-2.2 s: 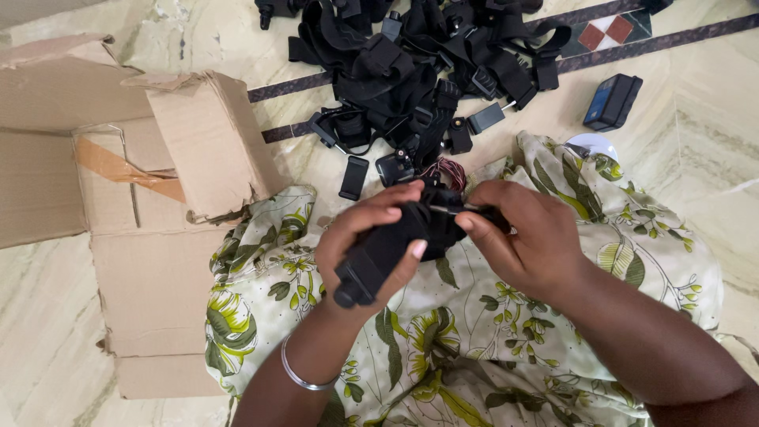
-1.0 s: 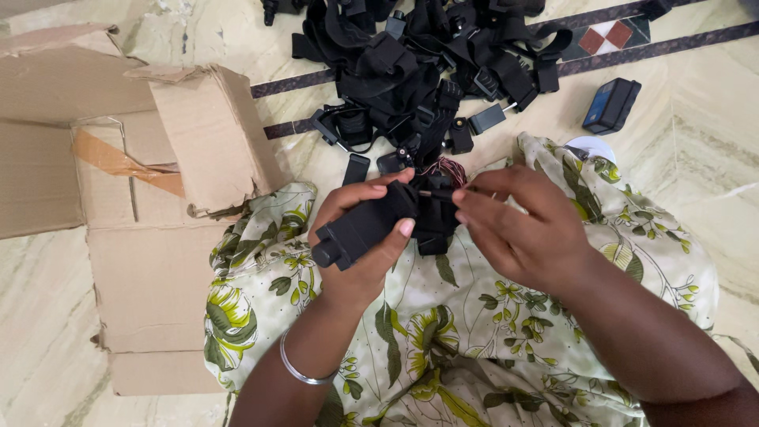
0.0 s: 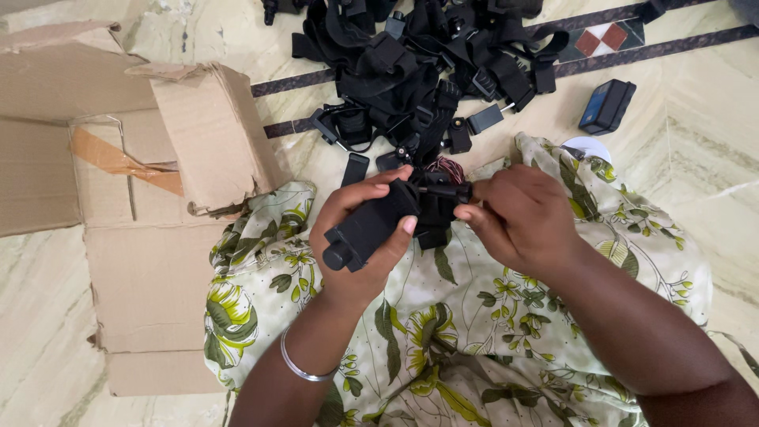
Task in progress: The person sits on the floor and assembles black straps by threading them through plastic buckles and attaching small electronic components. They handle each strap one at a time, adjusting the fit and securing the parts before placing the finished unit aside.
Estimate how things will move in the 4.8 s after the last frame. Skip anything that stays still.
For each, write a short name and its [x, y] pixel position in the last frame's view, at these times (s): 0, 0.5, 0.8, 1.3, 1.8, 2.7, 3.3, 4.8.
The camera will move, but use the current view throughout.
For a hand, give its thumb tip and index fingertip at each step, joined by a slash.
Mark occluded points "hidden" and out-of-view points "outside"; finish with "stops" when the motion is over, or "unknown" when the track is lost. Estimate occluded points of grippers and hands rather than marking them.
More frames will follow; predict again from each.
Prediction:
black head strap with phone clamp: [394, 218] [394, 218] [402, 222] [398, 216] [394, 211] [395, 208] [394, 204] [386, 199]
black thumb screw: [451, 191] [442, 189] [447, 192] [445, 190] [442, 189] [445, 189] hidden [425, 214]
left hand: [411, 218]/[385, 192] [409, 216]/[384, 188] [417, 221]/[395, 196] [414, 216]/[389, 188] [410, 211]/[385, 185] [411, 209]/[386, 181] [412, 211]/[386, 181] [402, 179]/[396, 193]
right hand: [456, 212]/[474, 200] [458, 203]/[457, 183] [452, 204]/[464, 187] [454, 205]/[467, 186] [456, 209]/[456, 182] [457, 211]/[466, 173] [437, 218]/[457, 218] [423, 230]/[433, 204]

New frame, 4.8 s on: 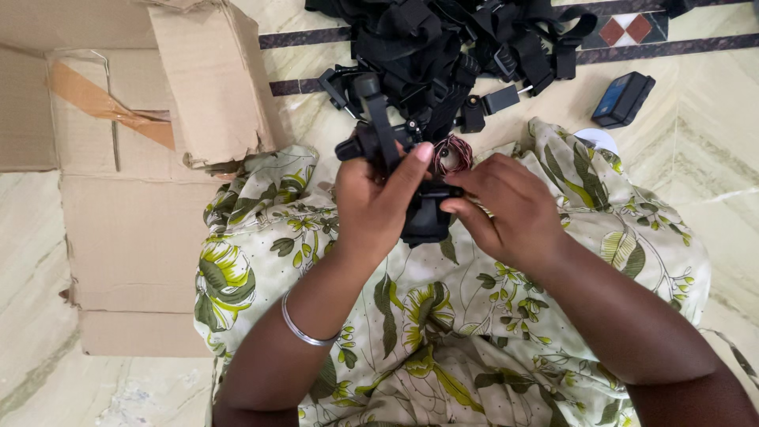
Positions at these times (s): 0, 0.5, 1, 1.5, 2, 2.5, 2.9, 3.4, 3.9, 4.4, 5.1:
black head strap with phone clamp: [403, 172] [406, 173] [404, 172] [404, 170] [399, 165] [399, 166] [398, 164] [403, 160] [411, 180] [411, 171] [410, 156]
black thumb screw: [444, 191] [446, 196] [439, 196] [440, 191] [443, 182] [443, 184] [440, 183] [444, 184] [447, 196] [444, 177] [440, 153]
left hand: [423, 152]/[414, 167] [435, 156]/[419, 156] [431, 156]/[426, 148] [437, 158]/[431, 143] [429, 148]/[421, 136] [430, 151]/[422, 136] [427, 149]/[418, 132] [433, 149]/[425, 142] [435, 163]/[420, 148] [429, 142]/[419, 137] [423, 138]/[419, 127]
right hand: [440, 207]/[453, 181] [440, 212]/[456, 183] [446, 210]/[446, 184] [445, 199]/[442, 168] [445, 198]/[449, 167] [455, 191]/[455, 145] [466, 186]/[472, 148] [461, 200]/[462, 174] [472, 166]/[476, 126] [445, 164]/[457, 158] [447, 154]/[449, 139]

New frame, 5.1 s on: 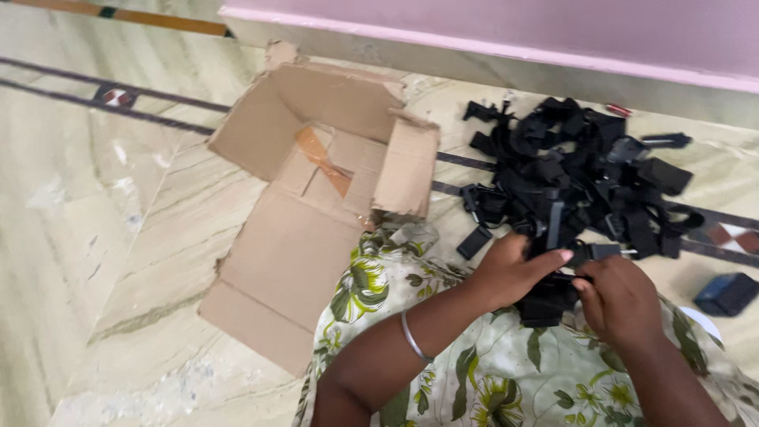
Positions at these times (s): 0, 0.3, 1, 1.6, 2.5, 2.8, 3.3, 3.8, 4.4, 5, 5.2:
black head strap with phone clamp: [548, 267] [563, 257] [547, 264] [580, 264] [555, 264] [555, 263] [556, 269] [551, 277] [593, 281] [587, 302] [587, 322]
left hand: [567, 257]/[561, 250] [578, 273]/[562, 242] [580, 268]/[562, 252] [578, 301]/[554, 243] [569, 258]/[561, 259] [568, 262]/[556, 264] [572, 269]/[551, 264] [554, 281]/[543, 261] [578, 312]/[569, 260] [558, 311]/[569, 286] [555, 320]/[576, 293]
right hand: [576, 279]/[581, 269] [583, 264]/[563, 268] [576, 274]/[594, 285] [573, 276]/[560, 282] [579, 275]/[578, 286] [575, 276]/[576, 293] [579, 271]/[575, 277] [570, 269]/[575, 278] [615, 245]/[630, 234] [640, 267]/[644, 253] [603, 298]/[637, 299]

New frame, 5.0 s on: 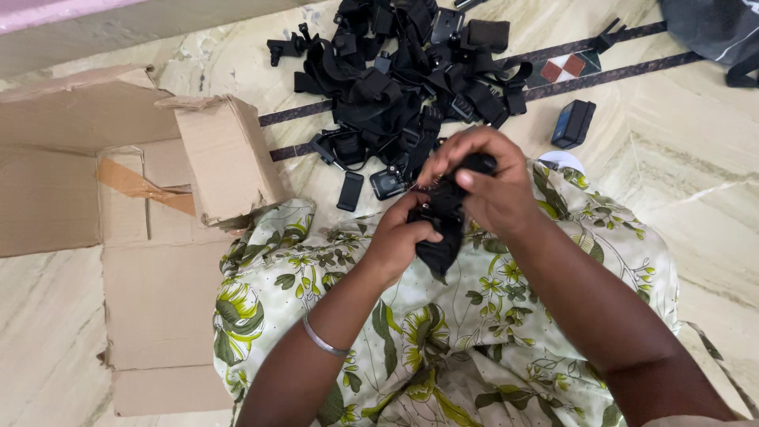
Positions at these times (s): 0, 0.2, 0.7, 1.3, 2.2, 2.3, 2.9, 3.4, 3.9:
black head strap with phone clamp: [446, 219] [453, 239] [458, 233] [465, 233] [440, 218] [422, 213] [425, 223] [448, 228] [439, 224]
black thumb screw: hidden hidden hidden [480, 242] [457, 220] [456, 219] [448, 210] [470, 235] [459, 228]
left hand: [435, 233]/[438, 201] [433, 245]/[443, 207] [443, 249]/[442, 192] [450, 271]/[442, 203] [430, 253]/[425, 186] [411, 243]/[391, 163] [419, 257]/[407, 167] [438, 264]/[424, 193] [419, 253]/[413, 185]
right hand: [461, 176]/[461, 158] [447, 219]/[475, 205] [472, 171]/[498, 180] [485, 147]/[497, 158] [513, 152]/[489, 131] [489, 193]/[485, 153] [444, 210]/[461, 207] [455, 169]/[436, 163] [438, 180]/[447, 161]

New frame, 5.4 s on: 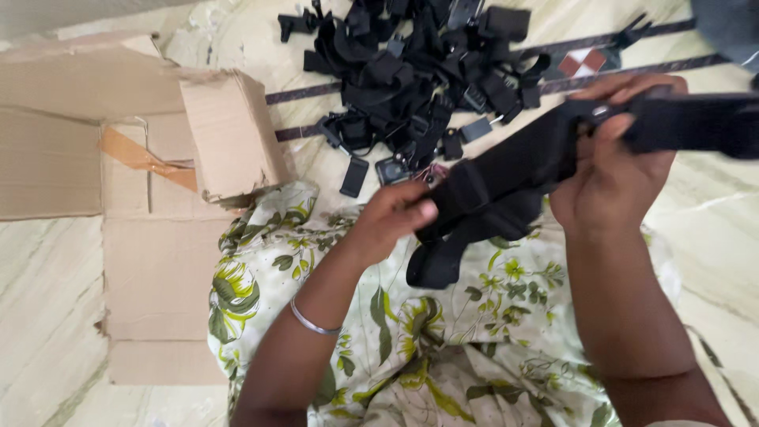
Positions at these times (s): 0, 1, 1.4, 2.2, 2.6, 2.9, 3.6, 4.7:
black head strap with phone clamp: [534, 166] [492, 171] [467, 128] [410, 154] [235, 112] [62, 216] [213, 157] [213, 157]
left hand: [432, 206]/[431, 207] [466, 318]/[498, 297] [411, 190]/[401, 166] [406, 171]/[402, 151] [202, 147]/[174, 130] [48, 231]/[24, 233] [247, 140]/[251, 112] [357, 147]/[369, 135]
right hand: [615, 121]/[621, 108] [518, 67]/[504, 69] [544, 62]/[559, 47] [454, 159]/[448, 140] [451, 168]/[442, 151] [442, 180]/[432, 165] [435, 212]/[428, 181] [459, 225]/[448, 190]

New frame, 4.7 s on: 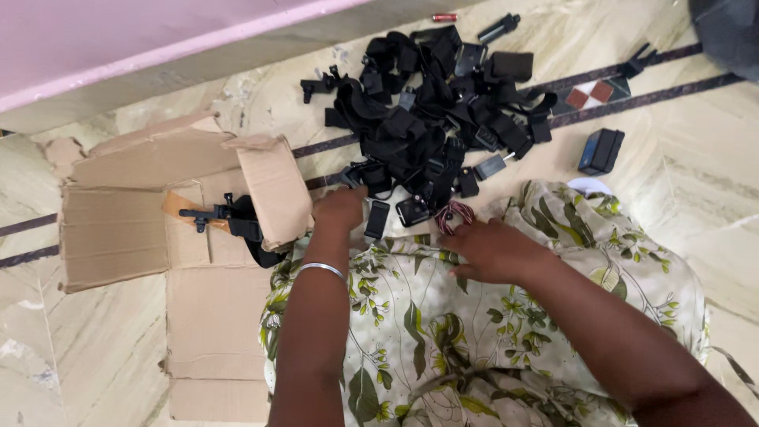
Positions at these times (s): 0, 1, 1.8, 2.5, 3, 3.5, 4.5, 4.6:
black head strap with phone clamp: hidden [368, 120] [322, 188] [350, 203] [441, 195] [463, 203] [441, 171] [442, 169]
left hand: [355, 205]/[366, 191] [388, 142]/[372, 97] [262, 202]/[312, 157] [231, 212]/[301, 192] [225, 268]/[331, 211] [371, 237]/[365, 190] [334, 170]/[341, 164] [332, 168]/[345, 161]
right hand: [453, 275]/[440, 242] [443, 271]/[430, 241] [433, 220]/[437, 155] [496, 186]/[464, 143] [564, 125]/[569, 116] [623, 138]/[638, 115] [569, 131]/[571, 135] [585, 132]/[585, 134]

